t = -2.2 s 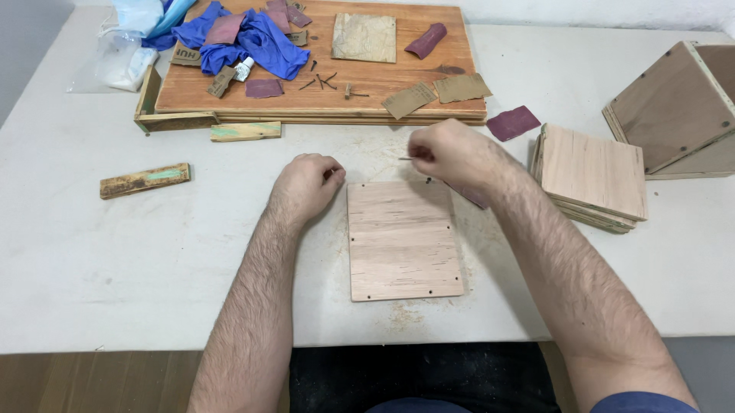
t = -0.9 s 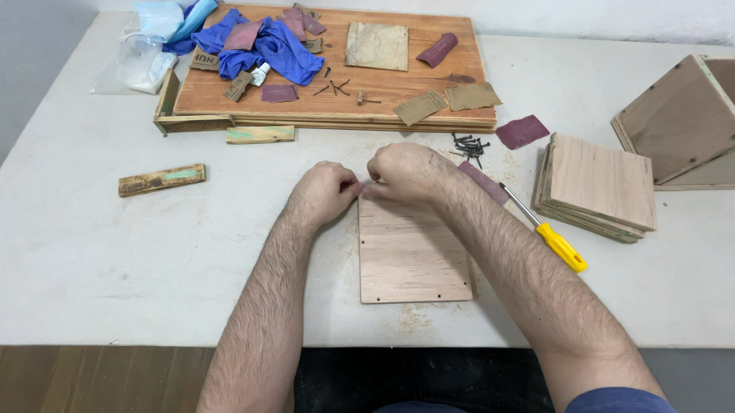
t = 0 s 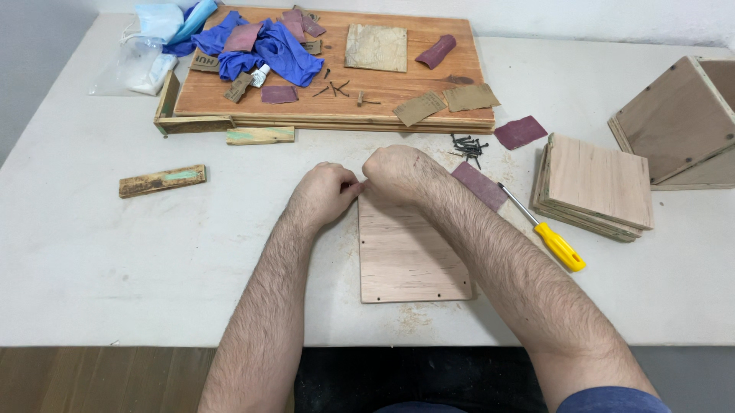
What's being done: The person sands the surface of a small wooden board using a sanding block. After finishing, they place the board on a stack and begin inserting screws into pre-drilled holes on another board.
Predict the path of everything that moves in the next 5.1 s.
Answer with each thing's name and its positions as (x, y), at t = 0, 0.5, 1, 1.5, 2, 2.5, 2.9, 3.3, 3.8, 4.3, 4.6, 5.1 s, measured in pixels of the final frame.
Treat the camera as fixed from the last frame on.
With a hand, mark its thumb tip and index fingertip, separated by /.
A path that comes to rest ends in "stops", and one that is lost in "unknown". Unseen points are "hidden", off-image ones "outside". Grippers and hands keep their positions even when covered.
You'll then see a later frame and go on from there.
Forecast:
black screw: hidden hidden hidden hidden (466, 149) (458, 228) stops
black screw: hidden hidden hidden hidden hidden hidden hidden hidden hidden hidden (480, 149) (460, 266)
right hand: (369, 182)/(379, 182) (368, 179)/(380, 186) (477, 149)/(475, 152) (479, 163)/(476, 159) (475, 154)/(470, 149) (466, 234)/(463, 232) (453, 241)/(455, 234) (461, 238)/(469, 235) (478, 205)/(484, 208) (482, 166)/(480, 160) (486, 157)/(483, 157) (476, 275)/(471, 271)

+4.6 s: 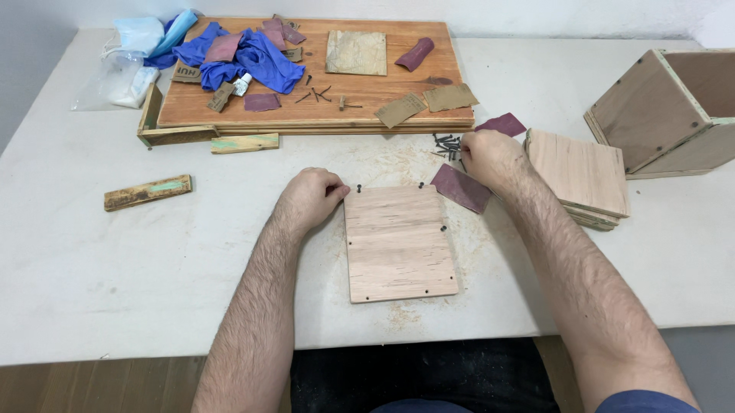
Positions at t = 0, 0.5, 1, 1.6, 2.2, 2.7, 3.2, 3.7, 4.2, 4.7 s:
black screw: (462, 147) (446, 261) (448, 273) (454, 273) stops
black screw: hidden hidden hidden hidden hidden (459, 146) (426, 286) stops
right hand: (467, 155)/(465, 154) (461, 269)/(456, 266) (452, 280)/(463, 283) (463, 281)/(469, 279) (472, 200)/(476, 202) (465, 156)/(468, 152) (433, 287)/(422, 284) (423, 296)/(420, 293) (423, 296)/(432, 288) (442, 169)/(441, 165)

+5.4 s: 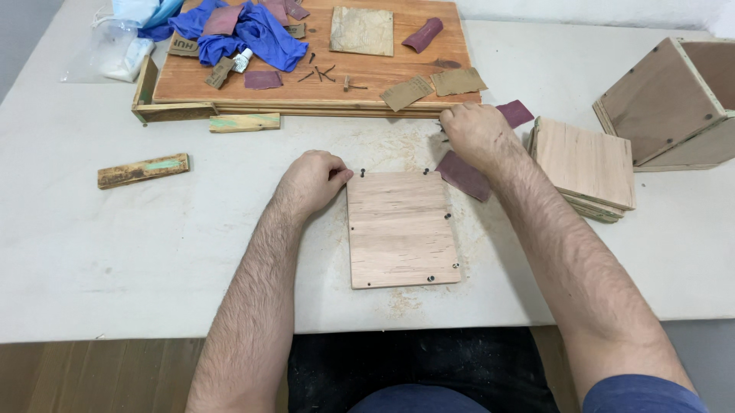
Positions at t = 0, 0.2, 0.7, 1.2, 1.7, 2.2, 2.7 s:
black screw: (444, 127) (420, 169) (368, 281) hidden hidden hidden (370, 283)
right hand: (456, 123)/(453, 124) (400, 167)/(398, 170) (371, 280)/(373, 280) (367, 302)/(372, 280) (358, 284)/(373, 276) (364, 283)/(376, 280) (462, 125)/(462, 119)

